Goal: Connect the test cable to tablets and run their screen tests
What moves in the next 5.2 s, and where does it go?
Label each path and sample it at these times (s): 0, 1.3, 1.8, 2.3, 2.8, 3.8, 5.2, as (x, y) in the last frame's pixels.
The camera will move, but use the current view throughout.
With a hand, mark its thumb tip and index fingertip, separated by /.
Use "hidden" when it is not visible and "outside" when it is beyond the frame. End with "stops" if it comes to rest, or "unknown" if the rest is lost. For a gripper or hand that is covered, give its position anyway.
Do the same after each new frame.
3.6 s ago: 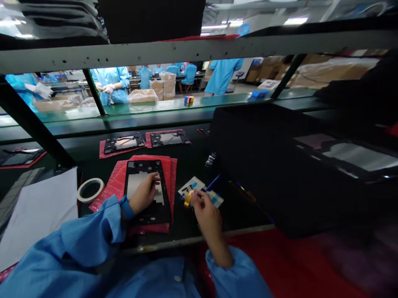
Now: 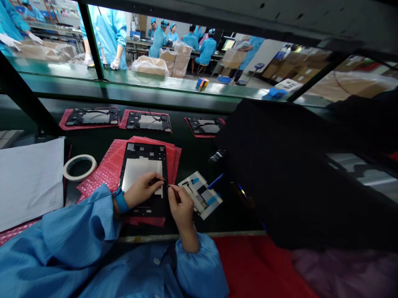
black tablet screen panel: (144, 178) (144, 178) (148, 182) (199, 166) (193, 179) (151, 159) (160, 164)
yellow flex test cable: (171, 188) (171, 187) (180, 200) (180, 200) (180, 200) (180, 200) hidden
left hand: (163, 182)/(164, 182) (163, 186)/(166, 180) (125, 166)/(129, 164) (126, 169)/(116, 155) (131, 167)/(121, 151) (133, 172)/(143, 172) (127, 175)/(151, 183)
right hand: (171, 188)/(166, 187) (170, 189)/(170, 184) (158, 211)/(148, 196) (211, 200)/(211, 195) (199, 200)/(200, 193) (182, 191)/(182, 182) (165, 197)/(166, 181)

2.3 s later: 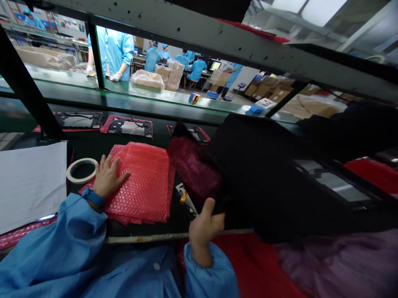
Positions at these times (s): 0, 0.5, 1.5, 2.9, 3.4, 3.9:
black tablet screen panel: (196, 170) (191, 182) (153, 163) (163, 167) (168, 171) (172, 169)
left hand: (128, 172)/(118, 159) (133, 170)/(123, 155) (137, 174)/(146, 175) (134, 176)/(154, 185) (136, 178)/(155, 189) (142, 186)/(157, 204)
right hand: (208, 199)/(207, 195) (197, 200)/(198, 194) (180, 194)/(180, 186) (168, 197)/(168, 183) (175, 195)/(176, 174) (184, 188)/(191, 166)

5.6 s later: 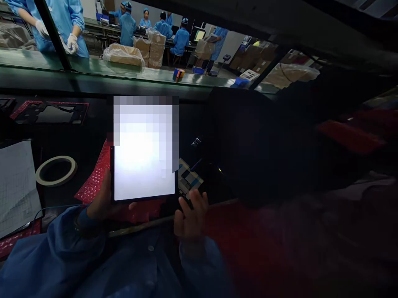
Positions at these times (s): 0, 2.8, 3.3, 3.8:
black tablet screen panel: hidden (155, 160) (157, 157) (156, 151)

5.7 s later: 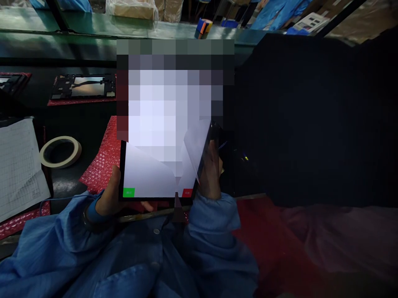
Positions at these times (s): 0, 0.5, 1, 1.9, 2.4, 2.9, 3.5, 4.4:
black tablet screen panel: (167, 137) (167, 141) (161, 141) (159, 140) (156, 134) (162, 136) (169, 138) (166, 150)
right hand: (210, 145)/(206, 137) (228, 138)/(205, 145) (231, 139)/(212, 138) (137, 249)/(143, 239) (240, 192)/(219, 174) (219, 188)/(202, 172) (205, 188)/(202, 179) (208, 193)/(205, 186)

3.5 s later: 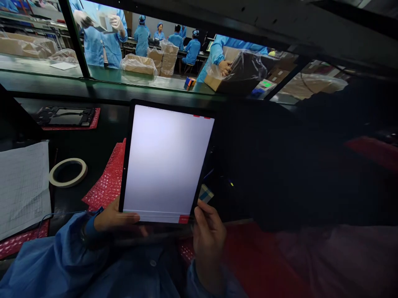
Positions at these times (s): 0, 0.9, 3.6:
black tablet screen panel: (167, 164) (164, 173) (140, 156)
left hand: (141, 217)/(151, 211) (139, 223)/(151, 216) (112, 184)/(140, 176)
right hand: (196, 208)/(193, 201) (198, 212)/(196, 207) (178, 187)/(176, 181)

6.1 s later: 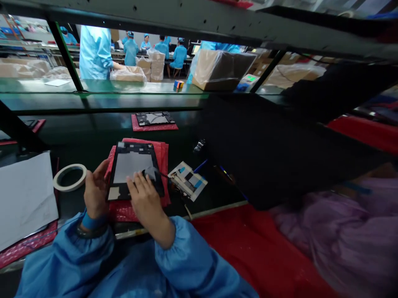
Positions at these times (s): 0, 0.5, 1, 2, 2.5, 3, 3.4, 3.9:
yellow flex test cable: (173, 180) (167, 191) (167, 190) (171, 201) (171, 200) (174, 179) stops
blue pen: (200, 166) (200, 166) (200, 166) (200, 166) (200, 166) (199, 168) (201, 164) (173, 189)
left hand: (89, 169)/(107, 162) (146, 202)/(153, 195) (143, 192)/(147, 178) (157, 193)/(165, 190) (157, 196)/(161, 197) (139, 173)/(128, 160) (144, 180)/(143, 181) (141, 180)/(145, 178)
right hand: (132, 194)/(127, 179) (172, 195)/(172, 196) (181, 190)/(180, 193) (163, 203)/(162, 197) (166, 197)/(162, 198) (202, 173)/(197, 164) (210, 163)/(208, 164) (153, 177)/(153, 188)

